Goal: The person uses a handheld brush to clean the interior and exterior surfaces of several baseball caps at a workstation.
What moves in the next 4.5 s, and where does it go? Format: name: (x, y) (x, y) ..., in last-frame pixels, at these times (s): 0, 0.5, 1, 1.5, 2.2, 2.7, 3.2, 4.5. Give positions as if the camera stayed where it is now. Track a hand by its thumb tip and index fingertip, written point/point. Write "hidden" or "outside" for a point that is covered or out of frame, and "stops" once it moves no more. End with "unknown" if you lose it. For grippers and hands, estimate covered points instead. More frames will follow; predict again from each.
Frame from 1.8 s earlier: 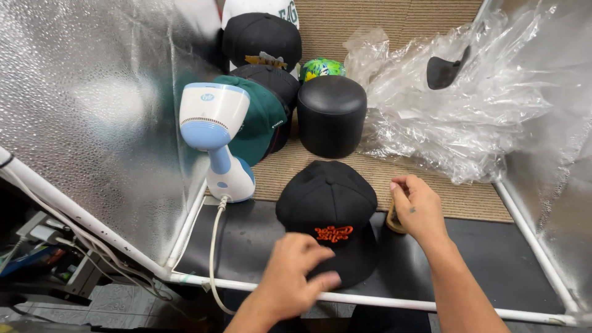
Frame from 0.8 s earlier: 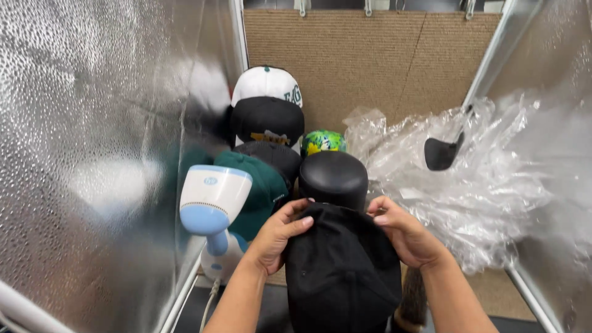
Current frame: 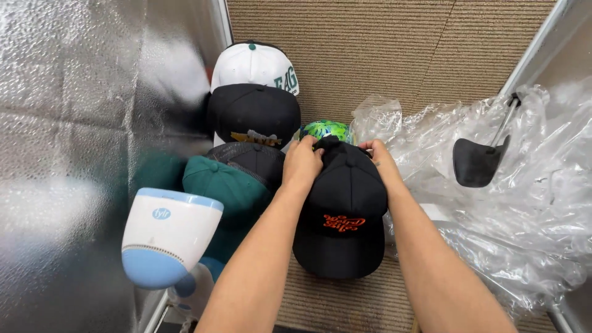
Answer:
black cap with orange lettering: (340, 208) (348, 256) (346, 260) (341, 260) (341, 274) (341, 273) (338, 280) (335, 273)
left hand: (320, 150)/(314, 142) (315, 178)/(311, 170) (313, 186)/(314, 186) (310, 192)/(313, 187) (271, 258)/(268, 281) (310, 307)/(295, 297) (297, 310)/(286, 289) (320, 197)/(317, 208)
right hand: (354, 156)/(359, 151) (365, 187)/(360, 174) (362, 187)/(360, 192) (358, 193)/(356, 187) (364, 214)/(367, 216) (373, 212)/(380, 225) (388, 308)/(388, 284) (354, 203)/(350, 215)

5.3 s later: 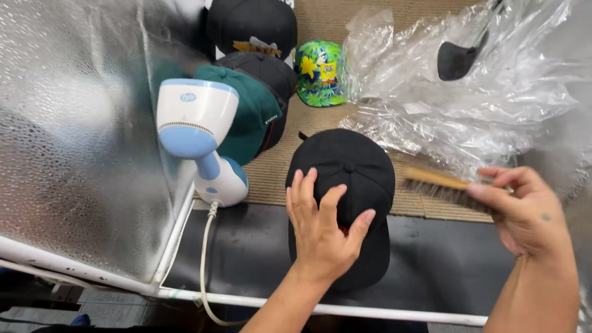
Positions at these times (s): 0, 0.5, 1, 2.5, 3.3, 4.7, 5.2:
wooden bristle brush: (449, 187) (369, 126) (363, 127) (378, 119) (353, 129) (353, 158) (406, 199)
left hand: (368, 215)/(343, 189) (368, 214)/(335, 190) (368, 214)/(334, 190) (311, 153)/(309, 144) (301, 152)/(307, 147) stops
right hand: (479, 192)/(502, 189) (376, 142)/(373, 126) (370, 131)/(363, 127) (383, 132)/(382, 123) (360, 128)/(357, 133) (390, 149)/(388, 133) (412, 205)/(413, 192)

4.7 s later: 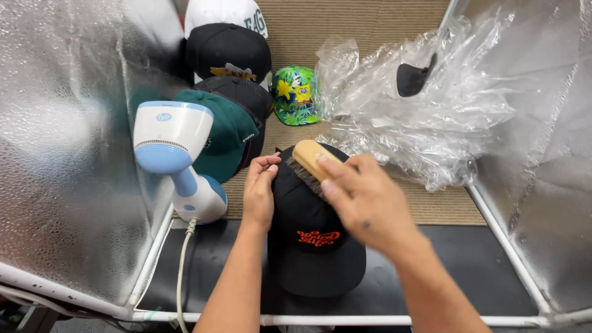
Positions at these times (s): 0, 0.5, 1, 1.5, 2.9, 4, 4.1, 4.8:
wooden bristle brush: (317, 166) (371, 203) (376, 196) hidden (319, 141) (284, 136) (270, 145) (248, 193)
left hand: (272, 168)/(279, 161) (271, 168)/(277, 161) (271, 170)/(277, 164) (270, 168)/(277, 162) (311, 151)/(307, 150) (287, 150)/(279, 143) (269, 149)/(262, 143) (246, 209)/(238, 198)
right hand: (352, 157)/(351, 144) (379, 210)/(381, 198) (375, 214)/(383, 201) (352, 161)/(351, 164) (305, 231)/(317, 203) (315, 227)/(318, 198) (317, 224)/(319, 199) (347, 167)/(339, 148)

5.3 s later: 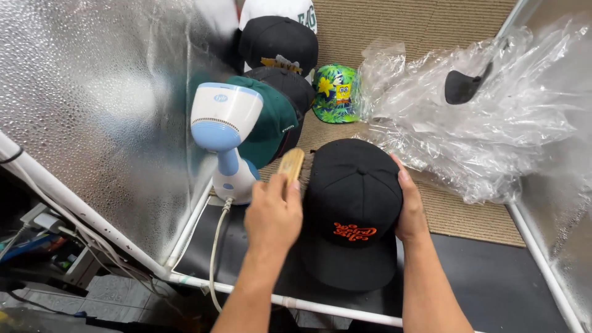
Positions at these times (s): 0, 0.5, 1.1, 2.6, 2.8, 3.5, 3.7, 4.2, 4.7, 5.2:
wooden bristle brush: (290, 172) (297, 152) (295, 188) (342, 135) (363, 134) (394, 154) (344, 136) (358, 138) (350, 128) (354, 139)
left hand: (295, 184)/(285, 181) (301, 165)/(290, 164) (295, 195)/(289, 200) (330, 137)/(329, 128) (351, 147)/(348, 137) (371, 153)/(372, 144) (334, 139)/(330, 136) (344, 144)/(347, 136) (339, 139)/(337, 127) (347, 154)/(343, 146)
right hand: (403, 171)/(391, 152) (402, 170)/(386, 150) (402, 167)/(385, 148) (400, 168)/(384, 151) (400, 170)/(384, 154) (403, 169)/(387, 161) (402, 173)/(385, 168) (402, 174)/(387, 171) (407, 178)/(396, 188) (405, 181)/(396, 185)

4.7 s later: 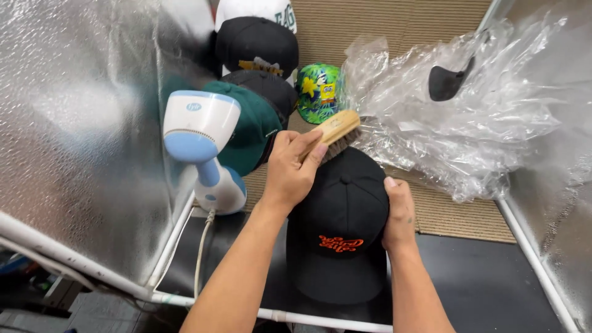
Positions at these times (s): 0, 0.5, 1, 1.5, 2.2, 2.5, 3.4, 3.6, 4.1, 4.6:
wooden bristle brush: (333, 133) (337, 146) (296, 154) (300, 148) (289, 189) (272, 198) (306, 227) (342, 285) (312, 264) (342, 263)
left hand: (322, 146)/(319, 133) (330, 162)/(326, 154) (299, 155)/(296, 156) (295, 150)/(288, 149) (276, 209)/(269, 184) (272, 217)/(264, 202) (298, 262)/(281, 231) (323, 300)/(330, 282) (291, 280)/(300, 257) (312, 260)/(337, 255)
right hand: (395, 181)/(385, 191) (394, 184)/(385, 188) (393, 181)/(382, 186) (386, 177)/(372, 159) (383, 174)/(374, 155) (373, 168)/(370, 154) (343, 147)/(336, 149) stops

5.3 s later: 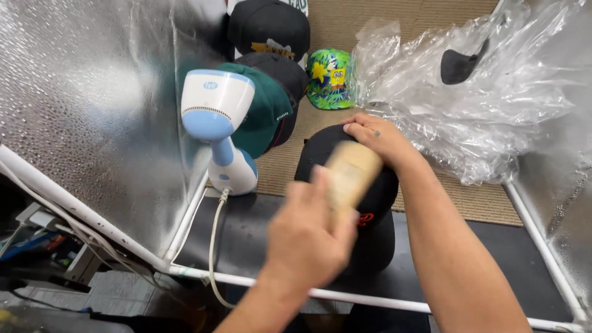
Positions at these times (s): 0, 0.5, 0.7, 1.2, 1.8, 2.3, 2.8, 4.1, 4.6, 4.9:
wooden bristle brush: (349, 179) (376, 185) (286, 182) (287, 181) (320, 147) (311, 123) (288, 178) (324, 131) (350, 103) (358, 122)
left hand: (351, 213)/(319, 167) (368, 217)/(350, 173) (295, 197)/(272, 184) (299, 200)/(275, 174) (324, 172)/(308, 146) (311, 128)/(305, 126) (289, 182)/(286, 178) (363, 188)/(355, 166) (363, 189)/(355, 169) (365, 194)/(355, 169)
right hand: (349, 128)/(342, 129) (347, 127)/(339, 128) (349, 124)/(339, 128) (349, 123)/(342, 126) (353, 109)/(342, 124) (367, 112)/(353, 115) (364, 112)/(354, 117) (341, 136)/(329, 120) (364, 108)/(363, 99) (355, 123)/(361, 128)

